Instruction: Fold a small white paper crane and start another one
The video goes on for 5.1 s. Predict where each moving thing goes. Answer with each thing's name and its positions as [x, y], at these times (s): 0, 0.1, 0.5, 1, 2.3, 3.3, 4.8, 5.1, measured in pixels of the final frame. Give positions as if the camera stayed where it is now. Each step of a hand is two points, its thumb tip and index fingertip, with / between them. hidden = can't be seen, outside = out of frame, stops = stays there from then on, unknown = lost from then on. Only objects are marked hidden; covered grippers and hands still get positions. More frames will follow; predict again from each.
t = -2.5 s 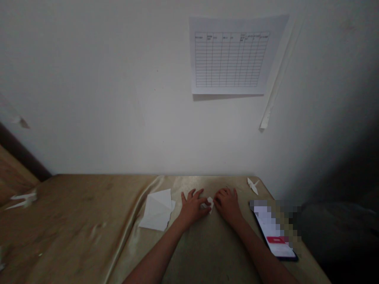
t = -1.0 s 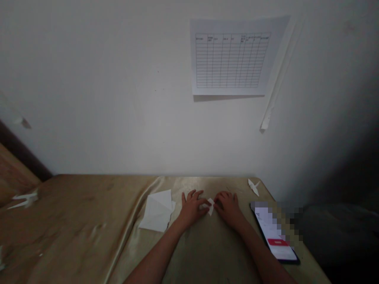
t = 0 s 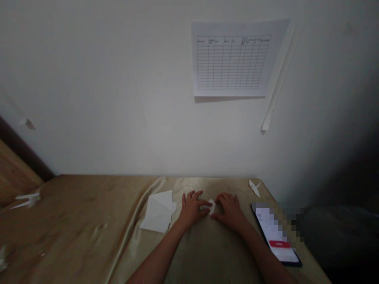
right hand: [213, 215]/[215, 203] [213, 215]/[215, 204] [216, 208]/[215, 204] [217, 202]/[216, 202] [215, 208]/[211, 206] stops

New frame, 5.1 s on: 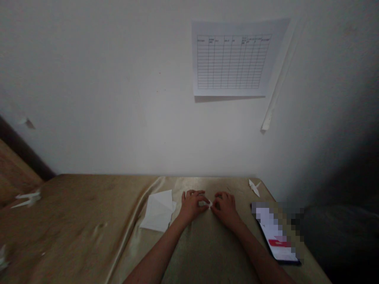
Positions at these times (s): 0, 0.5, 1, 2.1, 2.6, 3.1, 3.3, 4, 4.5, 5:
right hand: [212, 206]/[213, 205] [212, 207]/[214, 204] [218, 210]/[214, 205] [213, 208]/[215, 205] [217, 209]/[214, 204] [222, 211]/[214, 205] [224, 211]/[214, 205] [214, 204]/[213, 202] stops

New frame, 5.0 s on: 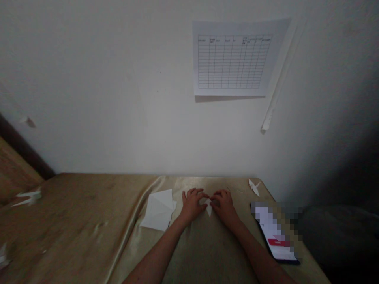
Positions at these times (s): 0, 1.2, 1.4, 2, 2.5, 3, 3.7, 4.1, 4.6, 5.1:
left hand: [205, 206]/[209, 198] [206, 209]/[206, 202] [206, 209]/[206, 203] [206, 210]/[206, 207] [206, 210]/[207, 204] [207, 209]/[207, 206] [207, 209]/[205, 206] [206, 209]/[205, 206] [207, 210]/[208, 205] [207, 209]/[208, 205]
right hand: [212, 203]/[210, 200] [212, 202]/[210, 201] [213, 203]/[210, 202] [213, 203]/[209, 205] [214, 205]/[210, 204] [213, 206]/[208, 207] [214, 207]/[213, 205] [215, 206]/[214, 207] [214, 207]/[210, 205] [214, 206]/[211, 204]

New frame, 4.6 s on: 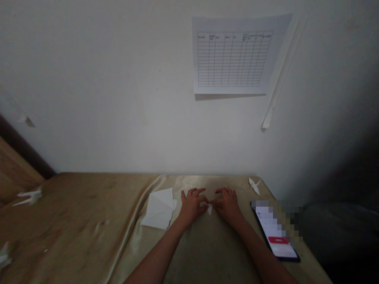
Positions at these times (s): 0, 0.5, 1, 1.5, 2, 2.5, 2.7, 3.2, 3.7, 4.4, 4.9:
right hand: [215, 206]/[210, 203] [214, 205]/[211, 202] [215, 204]/[214, 204] [213, 203]/[214, 203] [213, 199]/[213, 198] [213, 204]/[210, 201] [213, 204]/[210, 201] [213, 204]/[211, 201] [212, 202]/[212, 202] [215, 208]/[211, 209] [214, 210]/[212, 211]

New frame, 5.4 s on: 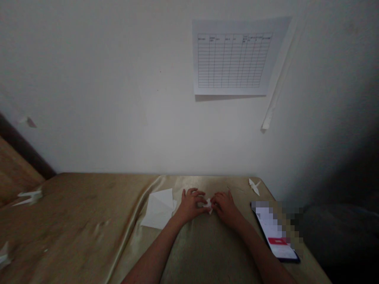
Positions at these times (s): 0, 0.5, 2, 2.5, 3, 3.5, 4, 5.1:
left hand: [209, 212]/[208, 205] [206, 205]/[206, 202] [205, 203]/[207, 199] [206, 203]/[207, 199] [206, 203]/[207, 199] [206, 204]/[207, 200] [206, 204]/[207, 201] [211, 216]/[206, 201]
right hand: [215, 205]/[211, 205] [212, 201]/[210, 198] [214, 203]/[210, 194] [213, 201]/[211, 195] [214, 202]/[211, 197] [216, 206]/[212, 200] stops

